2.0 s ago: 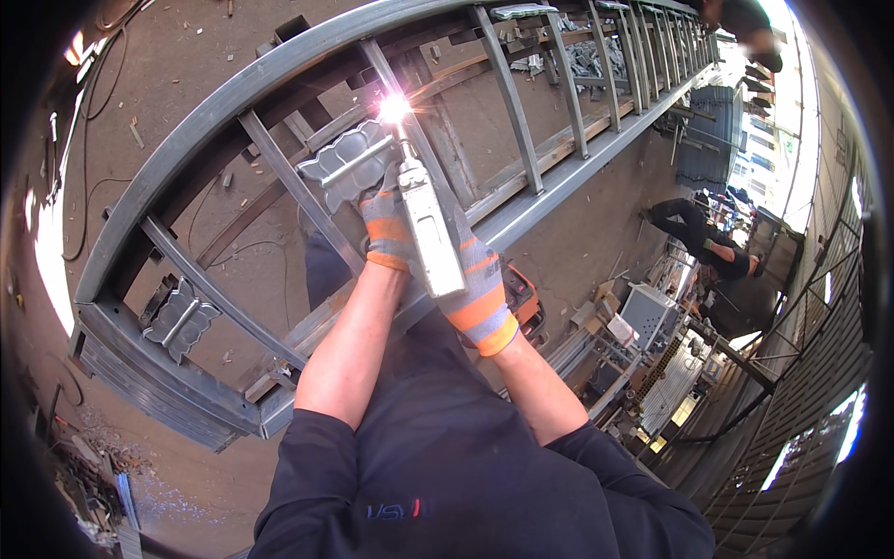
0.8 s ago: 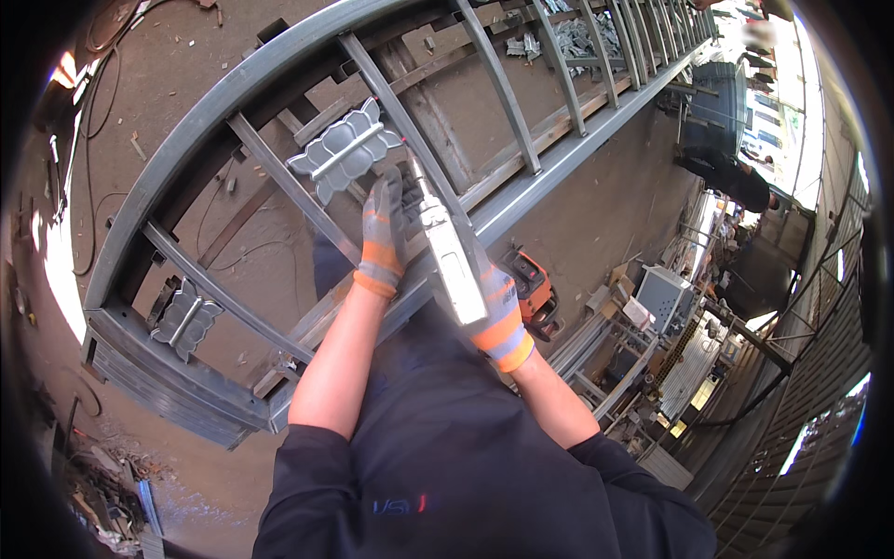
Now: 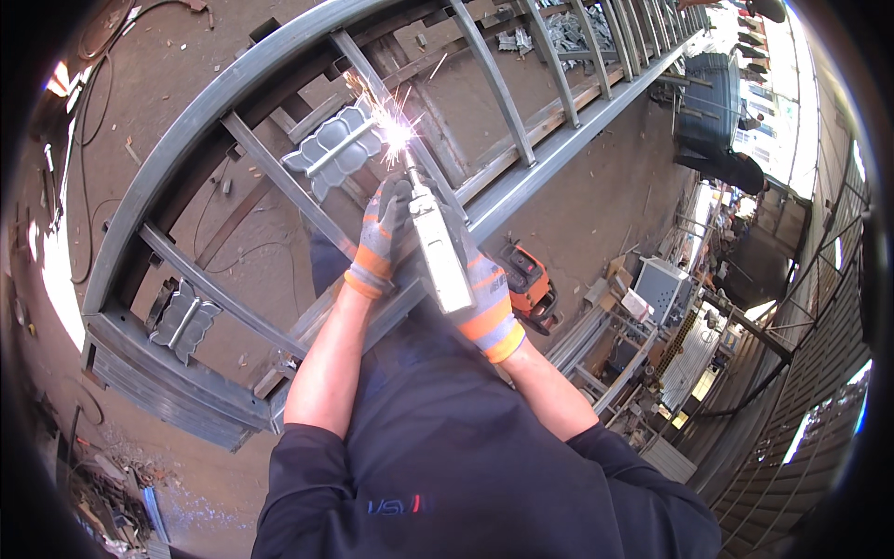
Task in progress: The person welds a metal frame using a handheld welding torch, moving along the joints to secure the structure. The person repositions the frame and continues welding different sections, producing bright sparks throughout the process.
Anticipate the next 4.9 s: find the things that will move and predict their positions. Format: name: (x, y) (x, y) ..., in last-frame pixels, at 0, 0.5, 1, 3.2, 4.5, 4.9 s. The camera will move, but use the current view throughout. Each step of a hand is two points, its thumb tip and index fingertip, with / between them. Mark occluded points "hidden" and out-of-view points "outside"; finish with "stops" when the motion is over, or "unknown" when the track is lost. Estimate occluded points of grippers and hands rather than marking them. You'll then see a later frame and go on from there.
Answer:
silver handheld welding torch: (437, 247) (438, 249) (438, 250) (802, 277) (613, 103) (604, 108)
butterfly-shaped metal ornament: hidden hidden hidden outside (503, 47) (502, 45)
left hand: (397, 192)/(417, 177) (400, 195)/(411, 173) (396, 189)/(414, 173) outside (504, 69)/(494, 63) (501, 58)/(497, 56)
right hand: (432, 276)/(437, 224) (431, 276)/(438, 229) (432, 274)/(433, 243) (782, 250)/(795, 250) (608, 124)/(607, 81) (602, 127)/(596, 96)

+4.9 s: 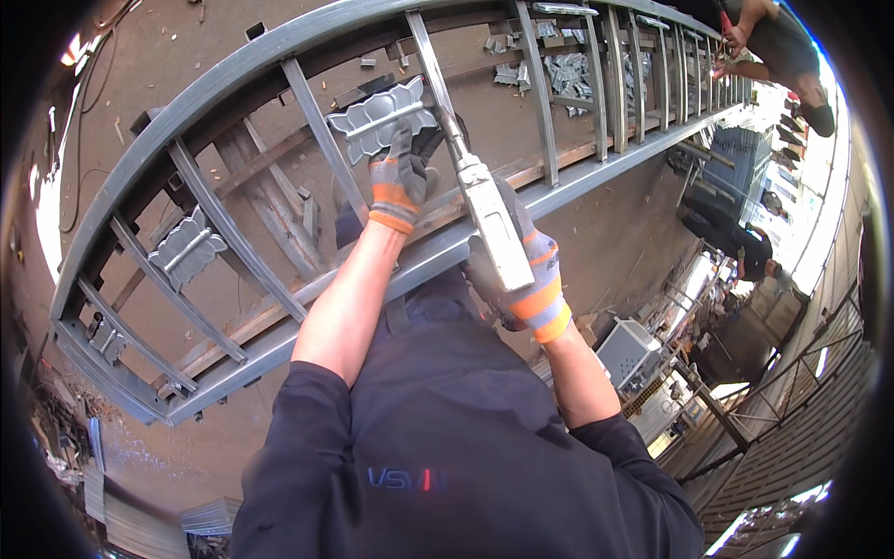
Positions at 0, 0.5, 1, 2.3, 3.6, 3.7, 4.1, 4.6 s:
silver handheld welding torch: (492, 224) (474, 211) (463, 198) (458, 193) (475, 236) (475, 244) (470, 240) (467, 237)
right hand: (481, 250)/(483, 207) (463, 236)/(464, 206) (450, 221)/(457, 189) (444, 220)/(450, 183) (459, 256)/(470, 217) (461, 261)/(470, 227) stops

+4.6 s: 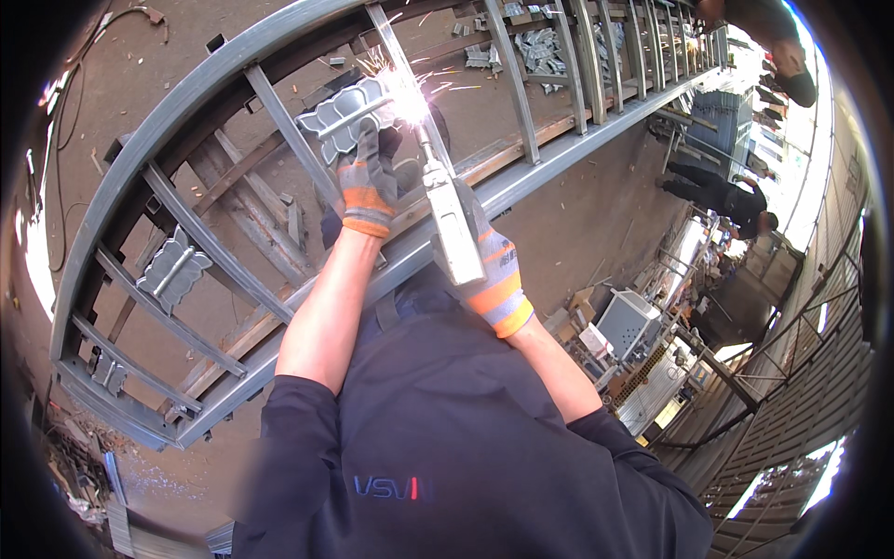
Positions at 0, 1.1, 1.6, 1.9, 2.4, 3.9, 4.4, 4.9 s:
silver handheld welding torch: (451, 224) (450, 225) (444, 247) (420, 222) (394, 199) (401, 188) (442, 214) (435, 219)
left hand: (371, 128)/(372, 121) (369, 128)/(370, 121) (323, 194)/(307, 177) (333, 157)/(332, 154) (322, 166)/(329, 162) (324, 171)/(319, 158) (322, 171)/(324, 161) (328, 190)/(342, 187)
right hand: (442, 248)/(449, 215) (439, 248)/(445, 215) (437, 267)/(437, 225) (415, 249)/(409, 184) (393, 231)/(380, 161) (397, 230)/(383, 162) (436, 247)/(426, 181) (437, 258)/(415, 197)

